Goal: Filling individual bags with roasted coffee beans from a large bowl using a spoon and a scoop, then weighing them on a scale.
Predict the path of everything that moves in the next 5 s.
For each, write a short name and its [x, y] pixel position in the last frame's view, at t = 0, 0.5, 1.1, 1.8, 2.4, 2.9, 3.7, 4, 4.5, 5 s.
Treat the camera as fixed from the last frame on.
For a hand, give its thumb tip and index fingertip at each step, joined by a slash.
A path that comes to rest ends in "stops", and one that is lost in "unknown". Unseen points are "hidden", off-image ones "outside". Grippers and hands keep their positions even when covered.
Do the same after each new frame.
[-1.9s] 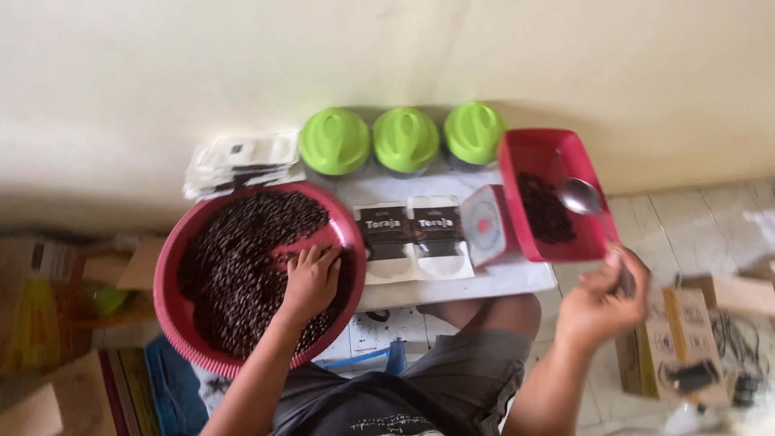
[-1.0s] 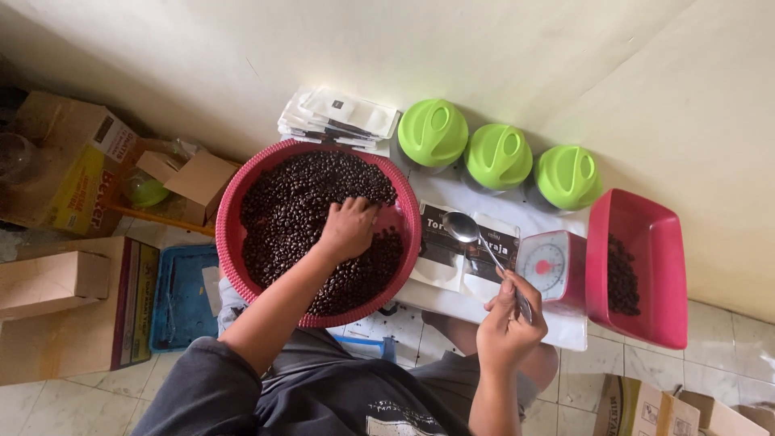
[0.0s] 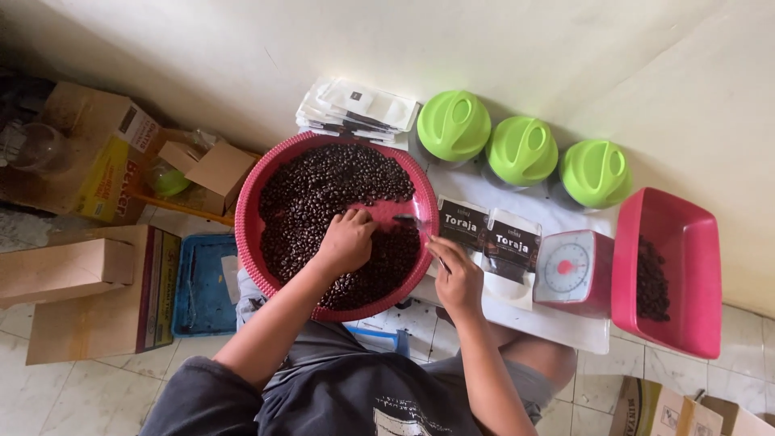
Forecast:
metal spoon: [420, 230] [429, 236] [438, 234] [440, 230] [448, 231] [418, 223] [404, 238] [400, 220] [378, 239] [405, 232]
left hand: [367, 240]/[374, 230] [357, 236]/[363, 228] [352, 226]/[362, 221] [354, 220]/[364, 224] [367, 225]/[380, 208] [336, 225]/[354, 213] [316, 238]/[342, 216] [316, 236]/[339, 215] [294, 232]/[312, 215] [314, 227]/[330, 212]
right hand: [441, 255]/[427, 248] [451, 264]/[434, 254] [457, 259]/[450, 255] [464, 256]/[456, 251] [473, 260]/[465, 253] [433, 236]/[428, 232] [436, 236]/[429, 238] [420, 228]/[416, 229] [406, 235]/[399, 238] [434, 233]/[426, 234]

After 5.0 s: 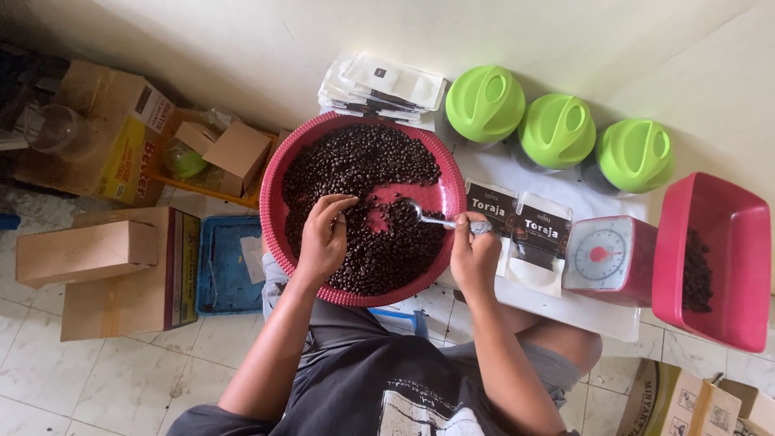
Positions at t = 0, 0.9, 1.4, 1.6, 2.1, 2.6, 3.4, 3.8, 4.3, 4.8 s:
metal spoon: [434, 220] [453, 217] [457, 219] [459, 221] [463, 220] [468, 225] [477, 227] stops
left hand: [341, 216]/[358, 200] [354, 214]/[373, 201] [364, 218]/[381, 205] [363, 216]/[383, 204] [366, 216]/[386, 205] [375, 221]/[395, 210] [386, 226]/[406, 215] stops
right hand: [464, 221]/[456, 222] [483, 212]/[474, 215] [491, 212]/[480, 217] [491, 218]/[482, 221] [500, 219]/[490, 221] [506, 223]/[497, 226] [516, 228]/[506, 230] stops

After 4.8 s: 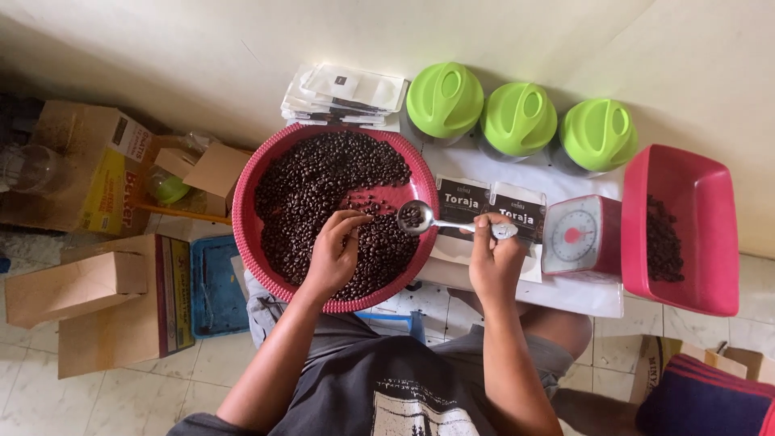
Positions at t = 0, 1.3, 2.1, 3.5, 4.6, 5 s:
metal spoon: [446, 224] [593, 271] [736, 316] [493, 239] [443, 234] [459, 236]
left hand: [354, 229]/[373, 216] [443, 238]/[464, 233] [441, 237]/[460, 229] [385, 227]/[401, 216] [377, 223]/[379, 210] [379, 222]/[381, 209]
right hand: [484, 220]/[474, 224] [640, 294]/[631, 293] outside/[760, 349] [517, 259]/[512, 253] [470, 250]/[464, 243] [488, 254]/[483, 253]

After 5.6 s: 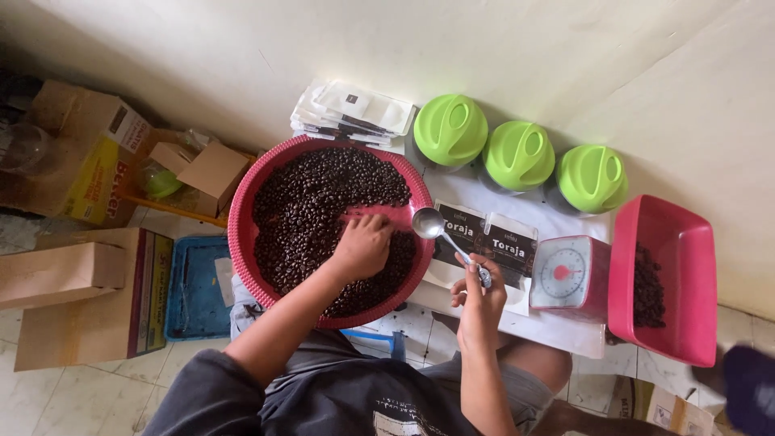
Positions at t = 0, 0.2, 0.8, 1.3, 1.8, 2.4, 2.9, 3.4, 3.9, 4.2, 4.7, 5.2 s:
metal spoon: [451, 241] [449, 244] [432, 240] [418, 230] [426, 238] [420, 233] [395, 223] [384, 221] stops
white Toraja coffee pouch: [364, 107] [364, 107] [364, 107] [364, 107] [364, 107] [364, 107] [364, 107] [364, 107] [359, 108] [350, 194] [394, 190] [372, 193]
left hand: [387, 244]/[393, 230] [384, 253]/[393, 240] [357, 245]/[353, 230] [360, 255]/[361, 243] [340, 244]/[350, 229] [350, 258]/[360, 246] [340, 219]/[346, 202] [316, 217]/[316, 198] [315, 206]/[321, 191] [290, 185]/[318, 187] [365, 210]/[385, 208] [372, 211]/[388, 193]
right hand: [473, 265]/[472, 259] [470, 267]/[468, 261] [454, 258]/[450, 249] [445, 242]/[439, 237] [455, 248]/[448, 247] [470, 247]/[494, 244] [407, 219]/[407, 214] [369, 149]/[370, 122] [374, 141]/[372, 140] [393, 215]/[385, 214] [378, 232]/[397, 194] [367, 234]/[379, 197]

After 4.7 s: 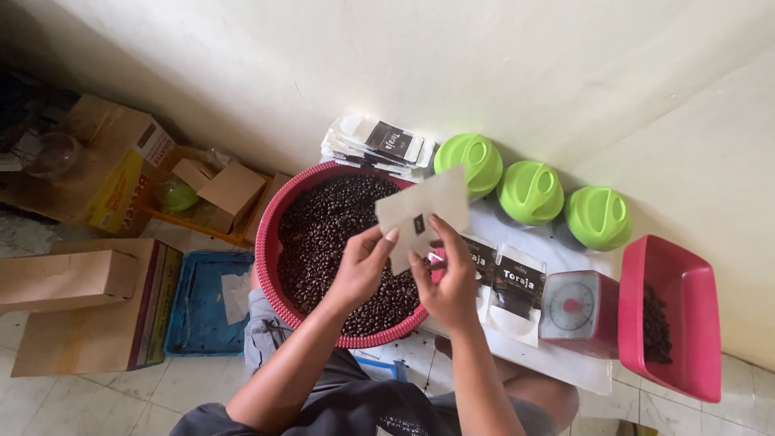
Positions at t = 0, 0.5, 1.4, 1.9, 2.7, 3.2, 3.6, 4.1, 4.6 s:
white Toraja coffee pouch: [421, 217] [402, 218] [407, 203] [412, 216] [412, 227] [412, 228] [420, 237] [414, 230] [390, 223]
left hand: [398, 233]/[413, 233] [408, 234]/[421, 218] [409, 227]/[411, 210] [420, 243]/[427, 231] [435, 249]/[434, 236] [434, 257]/[423, 269] [429, 256]/[420, 272] stops
right hand: [411, 253]/[429, 219] [402, 254]/[412, 222] [410, 235]/[409, 214] [420, 255]/[418, 228] [434, 260]/[428, 267] [428, 261]/[428, 267] [431, 264]/[423, 269] [428, 266]/[425, 278] [434, 255]/[433, 260]

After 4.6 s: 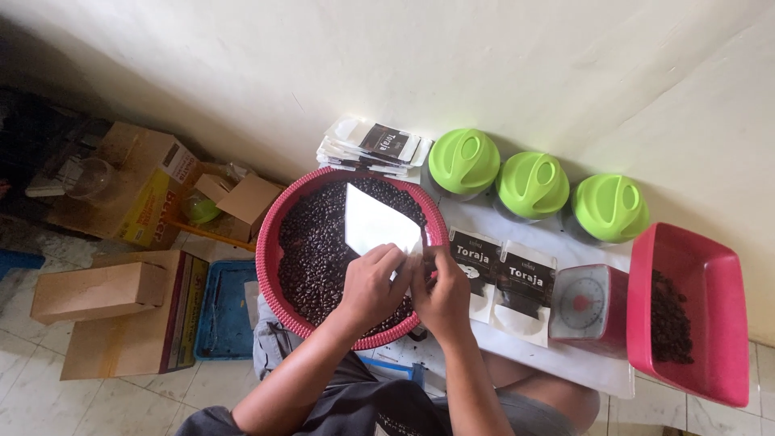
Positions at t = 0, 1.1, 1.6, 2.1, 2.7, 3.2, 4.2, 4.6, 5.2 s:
white Toraja coffee pouch: [379, 226] [382, 237] [379, 251] [377, 250] [376, 250] [384, 251] [408, 252] [431, 253] [400, 251]
left hand: [409, 260]/[399, 273] [345, 235]/[382, 227] [356, 236]/[390, 238] [356, 232]/[399, 228] [363, 246]/[396, 224] [381, 253]/[383, 228] [401, 236]/[407, 233] [415, 266]/[388, 215] [407, 279]/[410, 228]
right hand: [416, 257]/[417, 262] [404, 273]/[396, 258] [413, 259]/[423, 259] [362, 294]/[384, 268] [358, 296]/[382, 258] [359, 293]/[384, 256] [416, 283]/[426, 257] [439, 287]/[455, 255] [405, 273]/[410, 257]

